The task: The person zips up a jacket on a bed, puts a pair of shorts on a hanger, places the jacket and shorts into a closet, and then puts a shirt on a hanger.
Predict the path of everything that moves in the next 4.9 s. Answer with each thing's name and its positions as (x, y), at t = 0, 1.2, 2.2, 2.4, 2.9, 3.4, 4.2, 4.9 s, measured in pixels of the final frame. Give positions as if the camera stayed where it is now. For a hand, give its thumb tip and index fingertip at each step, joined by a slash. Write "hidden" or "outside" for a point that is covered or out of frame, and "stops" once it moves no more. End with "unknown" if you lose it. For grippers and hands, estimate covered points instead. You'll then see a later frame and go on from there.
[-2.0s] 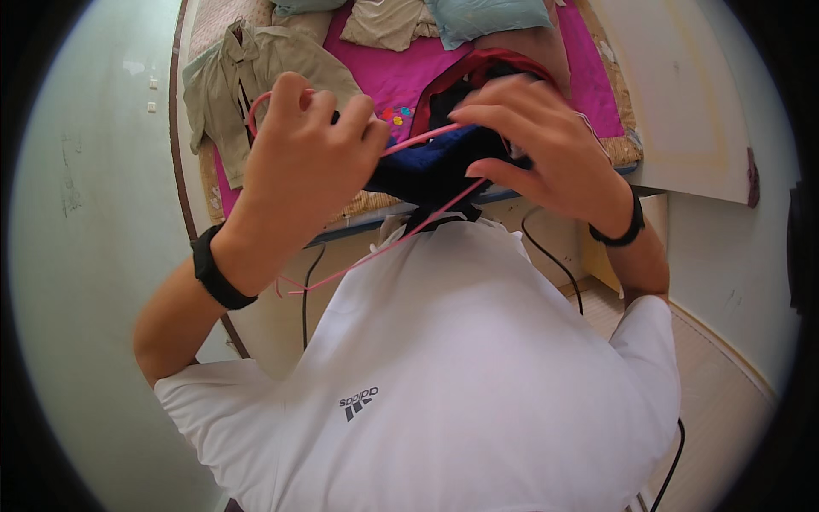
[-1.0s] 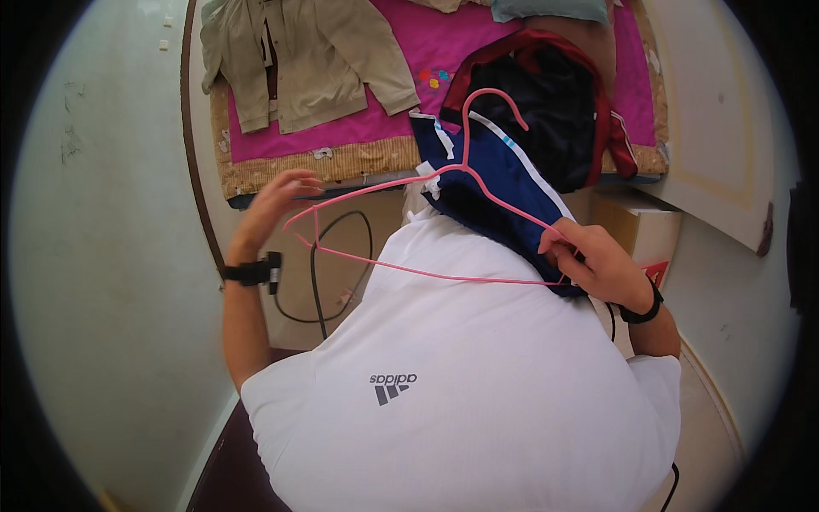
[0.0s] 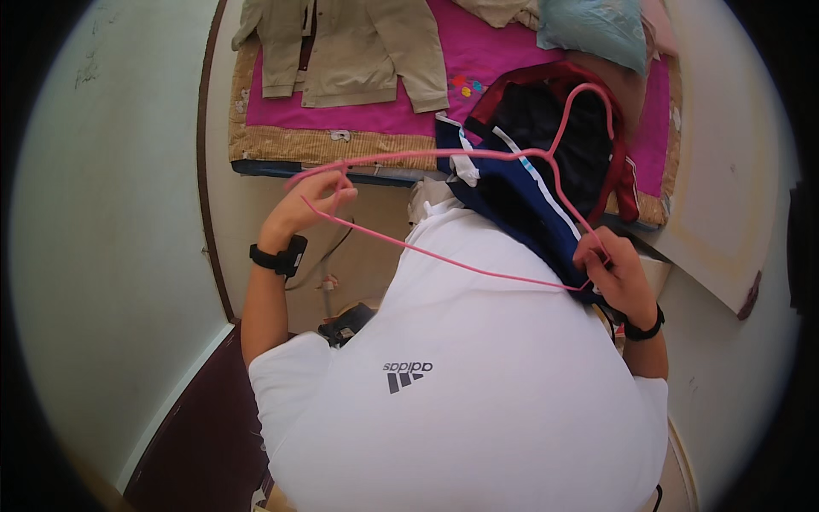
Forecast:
pink plastic hanger: (544, 155) (571, 190) (563, 188) (560, 190) (548, 200) (541, 206) (626, 168) (611, 183)
navy shorts with white stripes: (512, 205) (525, 192) (521, 197) (520, 201) (518, 204) (514, 203) (517, 188) (540, 218)
left hand: (354, 196)/(352, 198) (399, 126)/(409, 118) (404, 132)/(405, 119) (412, 143)/(415, 136) (405, 140)/(408, 131) (406, 156)/(411, 138) (425, 122)/(431, 117) (444, 157)/(436, 134)
right hand: (588, 256)/(583, 257) (615, 253)/(612, 242) (605, 259)/(602, 239) (606, 260)/(602, 239) (601, 260)/(598, 236) (605, 257)/(598, 233) (631, 237)/(629, 205) (634, 242)/(631, 227)

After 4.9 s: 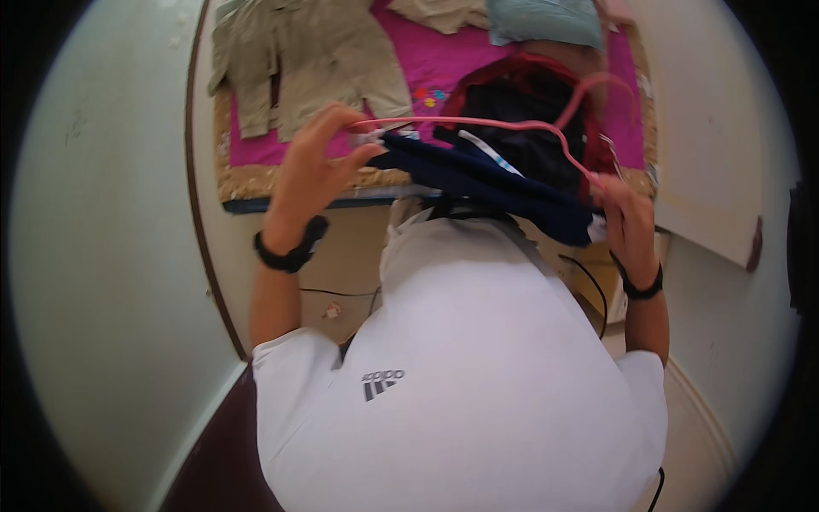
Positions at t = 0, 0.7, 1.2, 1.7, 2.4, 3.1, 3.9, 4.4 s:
pink plastic hanger: (553, 129) (503, 29) hidden hidden hidden outside (460, 173) (602, 191)
navy shorts with white stripes: (486, 183) (491, 141) outside outside outside (392, 93) (506, 131) (571, 195)
red and black zip jacket: (525, 113) (525, 113) (525, 113) (525, 113) (525, 113) (520, 140) (545, 112) outside
left hand: (379, 144)/(367, 123) (344, 89)/(329, 82) unknown
right hand: (604, 193)/(594, 176) (615, 133)/(614, 133) unknown

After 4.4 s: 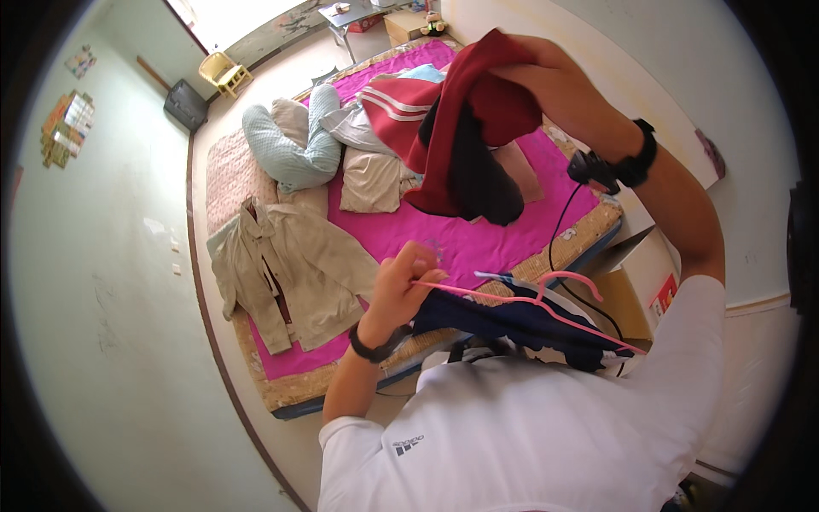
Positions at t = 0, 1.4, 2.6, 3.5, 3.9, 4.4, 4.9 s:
pink plastic hanger: (535, 302) (418, 394) (396, 299) (405, 291) (440, 226) (452, 173) (458, 18)
navy shorts with white stripes: (512, 323) (467, 347) (436, 331) (420, 333) (419, 309) (436, 274) (364, 214)
red and black zip jacket: (461, 134) (399, 301) (449, 282) (399, 315) (386, 275) (393, 251) (332, 185)
left hand: (440, 270)/(427, 265) (335, 367)/(339, 363) (339, 338)/(341, 335) (342, 356)/(317, 342) (318, 316)/(303, 300) (380, 296)/(365, 282) (339, 289)/(329, 283)
right hand: (486, 74)/(467, 71) (442, 215)/(424, 208) (513, 296)/(503, 264) (493, 279)/(480, 264) (524, 236)/(506, 225) (517, 218)/(502, 204) (523, 105)/(501, 77)

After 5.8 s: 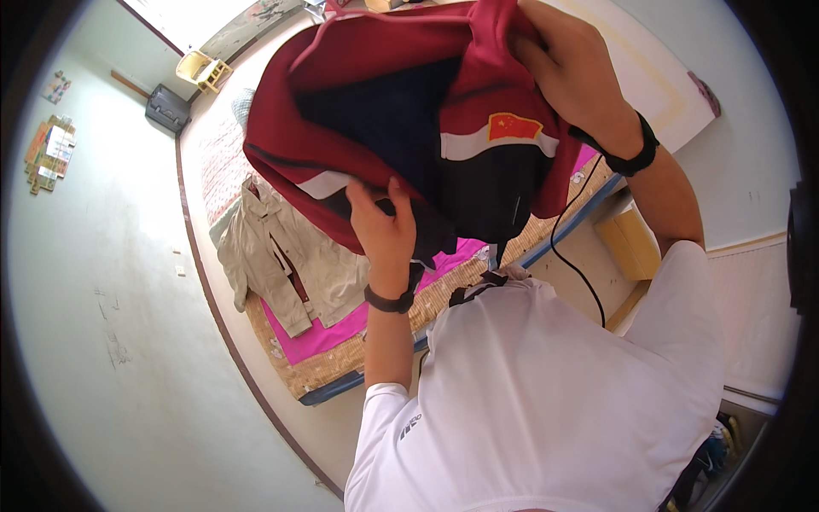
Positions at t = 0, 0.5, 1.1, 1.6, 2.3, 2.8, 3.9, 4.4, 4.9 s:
pink plastic hanger: (469, 147) (448, 277) hidden hidden hidden hidden hidden hidden hidden
navy shorts with white stripes: (384, 115) (383, 145) (383, 169) (466, 267) stops
red and black zip jacket: (416, 147) (456, 232) (442, 154) (439, 173) (443, 200) (440, 196) (445, 198) (435, 197) (434, 193)
left hand: (394, 182)/(362, 173) (439, 296)/(437, 278) (407, 180)/(392, 169) (436, 262)/(440, 266) (448, 233)/(449, 236) (443, 242)/(444, 245) (450, 246)/(450, 254) (447, 243)/(449, 246) (436, 221)/(441, 224)
right hand: (517, 42)/(516, 22) (549, 223)/(552, 211) (500, 77)/(498, 63) (476, 193)/(476, 193) (459, 233)/(458, 240) (454, 238)/(451, 246) (452, 234)/(457, 245) (455, 229)/(452, 235) (454, 234)/(452, 238)

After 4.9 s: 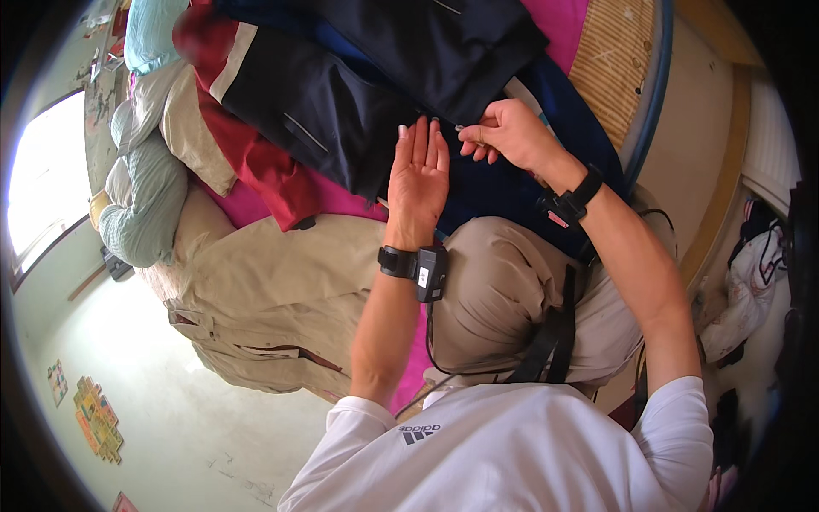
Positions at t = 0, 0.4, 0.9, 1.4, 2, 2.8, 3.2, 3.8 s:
red and black zip jacket: (358, 77) (367, 73) (363, 71) (355, 46) (355, 45) (356, 45) (350, 46) (350, 56)
left hand: (404, 127)/(422, 119) (408, 117)/(417, 114) (414, 115)/(425, 108) (413, 109)/(423, 99) (408, 104)/(419, 98) (406, 103)/(421, 100) (402, 108)/(418, 102) (410, 119)/(422, 114)
right hand: (461, 128)/(464, 134) (449, 114)/(446, 119) (442, 108)/(437, 113) (446, 93)/(440, 101) (447, 93)/(441, 104) (434, 97)/(434, 100) (434, 95)/(432, 99) (426, 100)/(427, 111)

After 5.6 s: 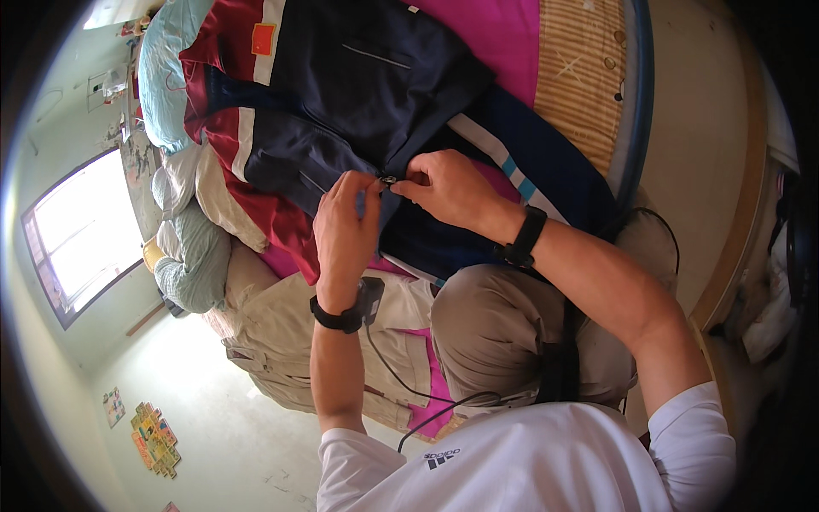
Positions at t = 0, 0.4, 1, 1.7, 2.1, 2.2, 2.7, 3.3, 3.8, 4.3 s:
left hand: (375, 186)/(371, 185) (379, 177)/(374, 180) (389, 177)/(389, 175) (386, 187)/(402, 184) (393, 191)/(402, 192) (396, 192)/(407, 194) (426, 217)/(432, 225) (409, 175)/(399, 170) (406, 176)/(399, 177) (380, 157)/(373, 162)
right hand: (395, 185)/(414, 187) (397, 185)/(413, 187) (402, 170)/(404, 191) (404, 179)/(412, 193) (404, 182)/(408, 182) (406, 184)/(410, 182) (412, 170)/(427, 186) (417, 188)/(429, 197) (417, 182)/(436, 203) (421, 185)/(436, 200)

